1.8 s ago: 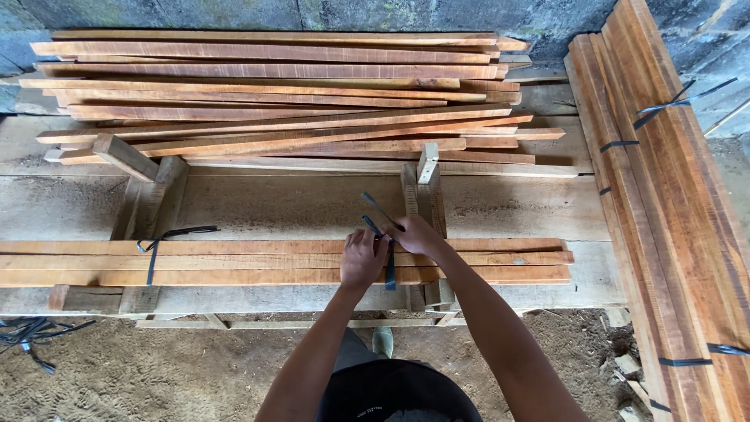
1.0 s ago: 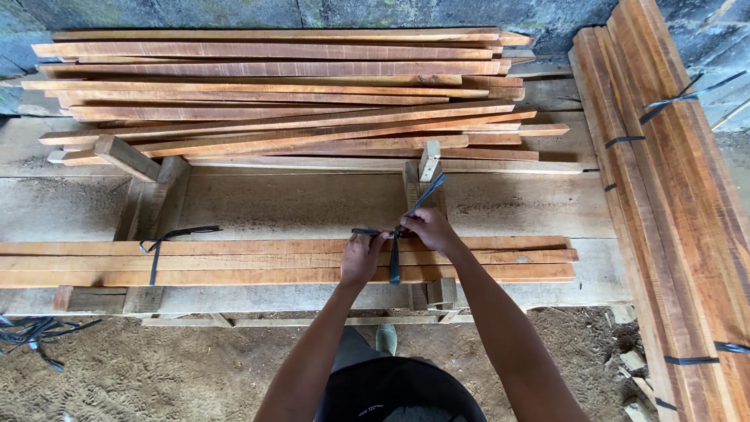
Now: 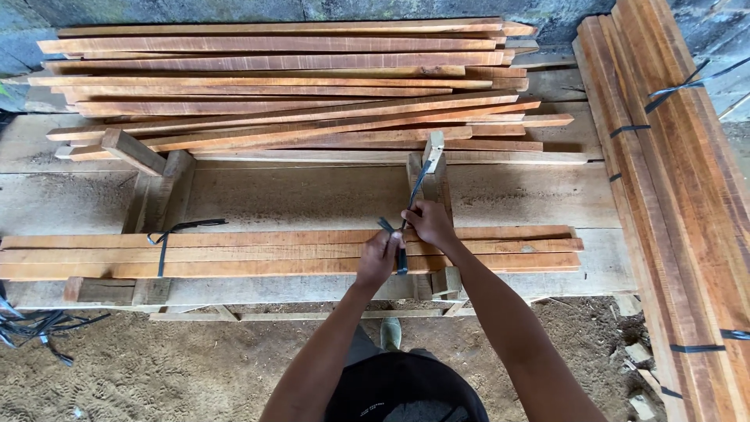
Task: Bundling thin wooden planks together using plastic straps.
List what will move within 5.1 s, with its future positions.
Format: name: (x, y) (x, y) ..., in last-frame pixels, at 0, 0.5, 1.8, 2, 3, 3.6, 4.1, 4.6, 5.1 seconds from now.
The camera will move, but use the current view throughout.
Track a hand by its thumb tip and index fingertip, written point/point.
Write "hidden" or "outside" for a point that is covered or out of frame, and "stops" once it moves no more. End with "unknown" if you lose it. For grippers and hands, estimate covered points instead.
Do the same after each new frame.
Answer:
black plastic strap: (402, 241) (399, 248) (393, 236) (394, 239) (390, 244) (397, 246) (393, 253) (395, 267) (396, 265)
left hand: (399, 233)/(402, 246) (385, 227)/(398, 241) (388, 226)/(388, 254) (389, 228)/(391, 256) (377, 227)/(383, 252) (383, 210)/(380, 235) (383, 234)/(384, 259) (379, 253)/(386, 279) (383, 229)/(385, 252)
right hand: (406, 213)/(408, 219) (402, 203)/(399, 210) (379, 187)/(380, 201) (379, 192)/(380, 205) (380, 188)/(381, 203) (385, 191)/(385, 204) (382, 195)/(384, 209) (373, 219)/(377, 231) (383, 199)/(388, 215)

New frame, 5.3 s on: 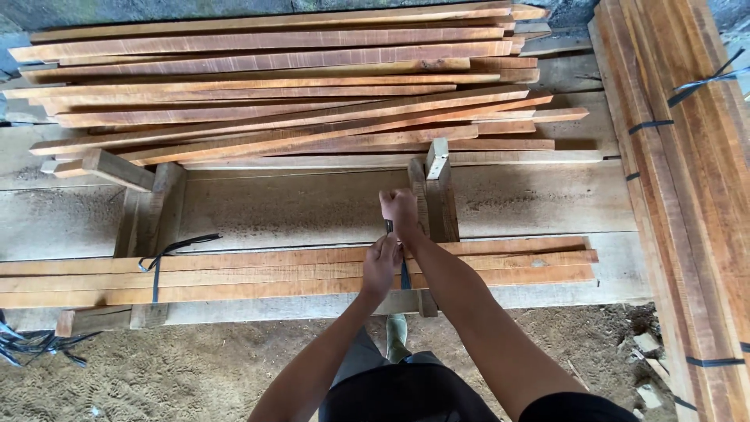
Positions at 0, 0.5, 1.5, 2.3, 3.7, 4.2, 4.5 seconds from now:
black plastic strap: (403, 261) (404, 260) (404, 265) (403, 262) (413, 275) (411, 264) (414, 264)
left hand: (391, 232)/(392, 260) (387, 241)/(396, 267) (384, 235)/(388, 263) (391, 240)/(394, 268) (388, 256)/(387, 257) (404, 254)/(399, 245) (407, 243)/(404, 257)
right hand: (383, 195)/(388, 211) (383, 205)/(388, 220) (385, 198)/(392, 214) (387, 202)/(391, 216) (415, 264)/(421, 278) (420, 258)/(430, 273) (426, 257)/(426, 269)

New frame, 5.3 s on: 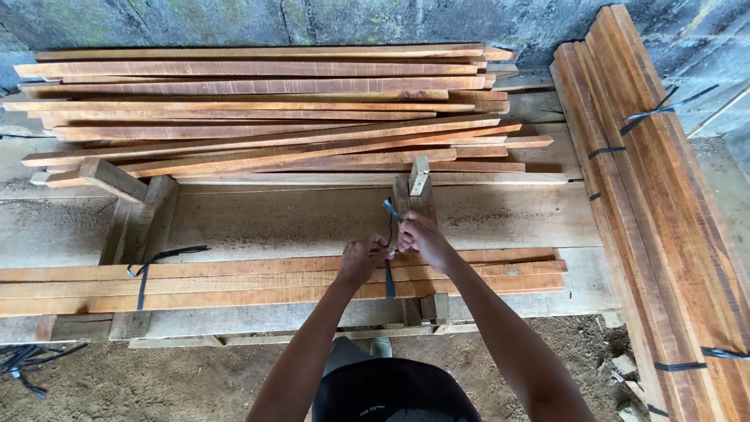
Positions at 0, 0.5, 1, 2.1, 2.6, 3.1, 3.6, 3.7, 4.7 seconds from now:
left hand: (392, 252)/(385, 245) (393, 249)/(388, 246) (390, 247)/(384, 246) (384, 256)/(365, 259) (380, 253)/(366, 255) (378, 263)/(382, 255) (387, 254)/(380, 255) (387, 253)/(380, 253) (386, 253)/(383, 259)
right hand: (402, 225)/(403, 231) (384, 206)/(376, 212) (393, 261)/(384, 241) (389, 253)/(386, 250) (387, 256)/(387, 258) (383, 254)/(392, 260) (385, 248)/(389, 255) (387, 246)/(390, 251) (388, 242)/(390, 240)

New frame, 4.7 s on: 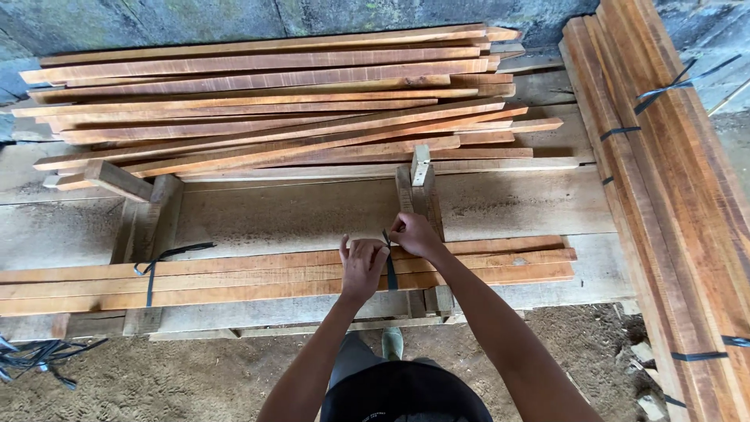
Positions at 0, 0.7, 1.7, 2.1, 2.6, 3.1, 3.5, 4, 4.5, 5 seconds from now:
bundle of thin wooden planks: (280, 275) (276, 276) (273, 282) (289, 282) (273, 281) (265, 291) (264, 291) (267, 288) (264, 273) (271, 243)
black plastic strap: (390, 261) (388, 264) (389, 272) (384, 257) (378, 235) stops
left hand: (387, 248)/(385, 254) (384, 253)/(381, 265) (357, 257)/(344, 257) (251, 266)/(238, 263) (269, 278)/(264, 251) (237, 303)/(234, 265) (209, 318)/(198, 269) (212, 313)/(203, 268) (199, 289)/(206, 248) (205, 233)/(194, 239)
right hand: (390, 236)/(392, 234) (387, 221)/(393, 221) (391, 234)/(394, 235) (369, 250)/(379, 251) (284, 272)/(302, 246) (288, 286)/(294, 254) (329, 306)/(345, 253) (330, 311)/(340, 257) (322, 289)/(340, 243) (330, 237)/(348, 219)

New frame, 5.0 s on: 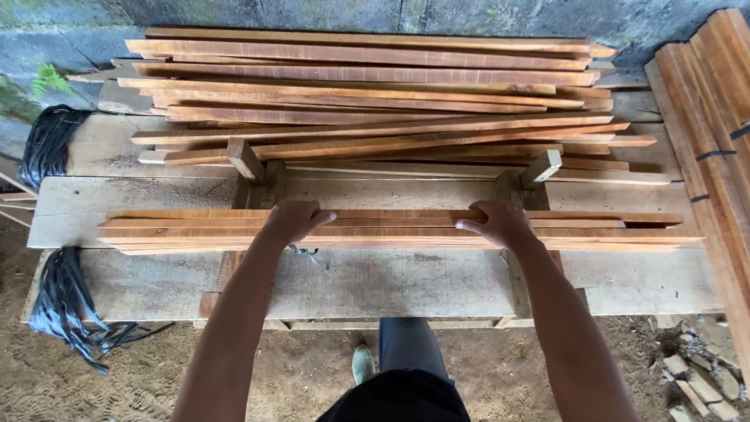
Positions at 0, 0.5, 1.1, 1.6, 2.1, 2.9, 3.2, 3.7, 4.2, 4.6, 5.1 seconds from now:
left hand: (334, 216)/(312, 222) (370, 216)/(359, 215) (341, 246)/(327, 209) (348, 246)/(323, 213) (345, 243)/(322, 214) (342, 244)/(321, 214) (344, 247)/(324, 213) (431, 250)/(426, 214) (443, 246)/(432, 208) (442, 245)/(433, 208) (456, 249)/(460, 207)
right hand: (460, 225)/(469, 210) (402, 219)/(416, 209) (445, 245)/(456, 209) (448, 245)/(462, 213) (444, 243)/(462, 213) (443, 243)/(462, 212) (442, 243)/(461, 212) (439, 247)/(453, 214) (554, 250)/(549, 207) (589, 244)/(592, 213) (588, 244)/(592, 213)

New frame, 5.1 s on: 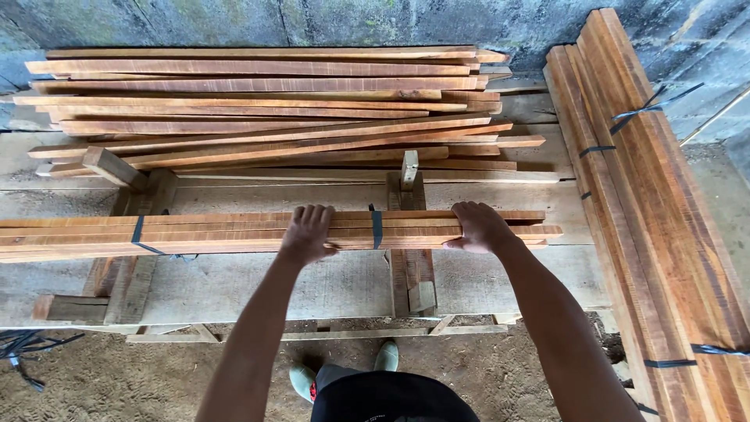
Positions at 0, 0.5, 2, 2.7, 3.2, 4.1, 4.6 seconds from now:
left hand: (331, 253)/(329, 212) (342, 250)/(342, 211) (327, 251)/(337, 213) (221, 249)/(217, 209) (218, 251)/(212, 215) (235, 253)/(210, 221) (214, 253)/(201, 216)
right hand: (450, 247)/(458, 216) (454, 251)/(450, 210) (350, 250)/(358, 218) (303, 248)/(296, 207) (294, 250)/(291, 213) (272, 251)/(297, 223) (266, 253)/(290, 223)

